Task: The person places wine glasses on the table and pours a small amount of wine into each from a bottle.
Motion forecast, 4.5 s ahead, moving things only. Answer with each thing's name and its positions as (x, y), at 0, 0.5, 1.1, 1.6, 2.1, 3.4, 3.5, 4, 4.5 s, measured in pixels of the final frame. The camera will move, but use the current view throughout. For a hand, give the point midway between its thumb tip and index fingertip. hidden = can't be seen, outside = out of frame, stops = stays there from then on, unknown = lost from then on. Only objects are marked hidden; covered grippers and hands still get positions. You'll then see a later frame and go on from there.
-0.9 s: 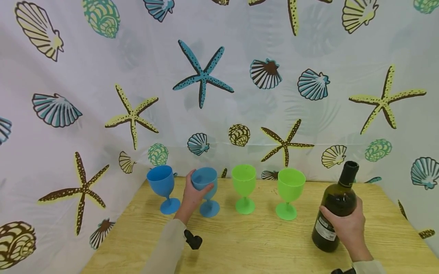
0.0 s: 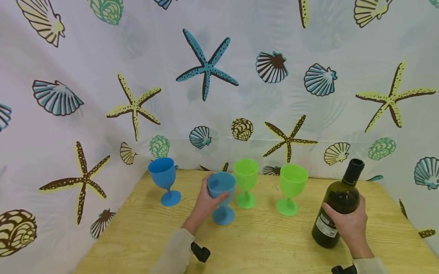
light blue plastic goblet: (222, 197) (233, 204) (245, 208) (254, 210) (257, 211) (262, 213) stops
dark green wine bottle: (338, 205) (339, 206) (339, 206) (338, 206) (338, 206) (335, 211) (334, 213) (331, 217) (332, 220)
left hand: (209, 178) (220, 183) (231, 186) (239, 188) (242, 190) stops
right hand: (314, 189) (315, 189) (314, 189) (314, 189) (314, 189) (306, 199) (304, 200) (301, 206) (298, 206)

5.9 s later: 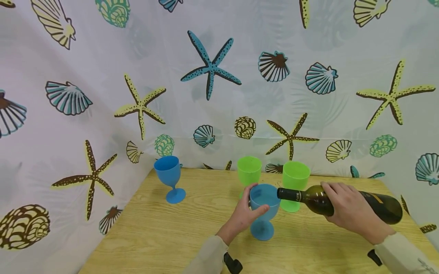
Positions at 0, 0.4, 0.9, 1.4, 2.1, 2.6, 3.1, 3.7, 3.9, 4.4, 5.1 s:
dark green wine bottle: (342, 203) (342, 200) (341, 199) (342, 197) (342, 195) stops

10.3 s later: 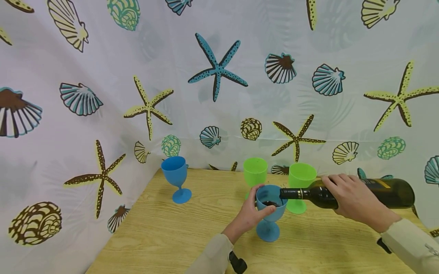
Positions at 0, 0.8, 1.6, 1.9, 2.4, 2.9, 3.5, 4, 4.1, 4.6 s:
dark green wine bottle: (349, 193) (349, 193) (349, 194) (347, 201) (341, 209) (339, 210) (343, 214) (343, 205) stops
right hand: (305, 189) (305, 189) (305, 189) (303, 193) (302, 198) (302, 199) (307, 201) (311, 191) (312, 189) (317, 186)

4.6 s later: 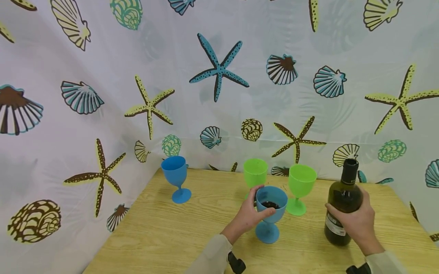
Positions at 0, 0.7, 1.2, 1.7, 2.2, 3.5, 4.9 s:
light blue plastic goblet: (270, 212) (271, 212) (266, 211) (243, 199) (227, 190) (215, 178) (214, 175)
left hand: (252, 189) (253, 191) (250, 190) (228, 179) (212, 172) (202, 161) (199, 152)

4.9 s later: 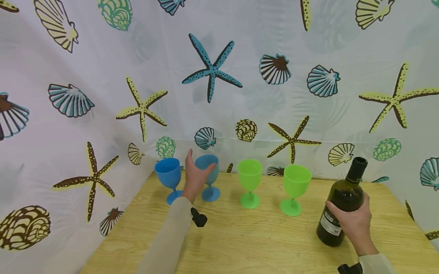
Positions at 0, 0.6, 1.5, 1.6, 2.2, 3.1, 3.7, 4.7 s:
green plastic goblet: (250, 183) (250, 183) (250, 183) (250, 183) (250, 183) (251, 187) (255, 194) (260, 204)
left hand: (194, 154) (218, 151) (233, 167) (233, 167) (235, 165) (236, 168) (239, 174) (245, 184)

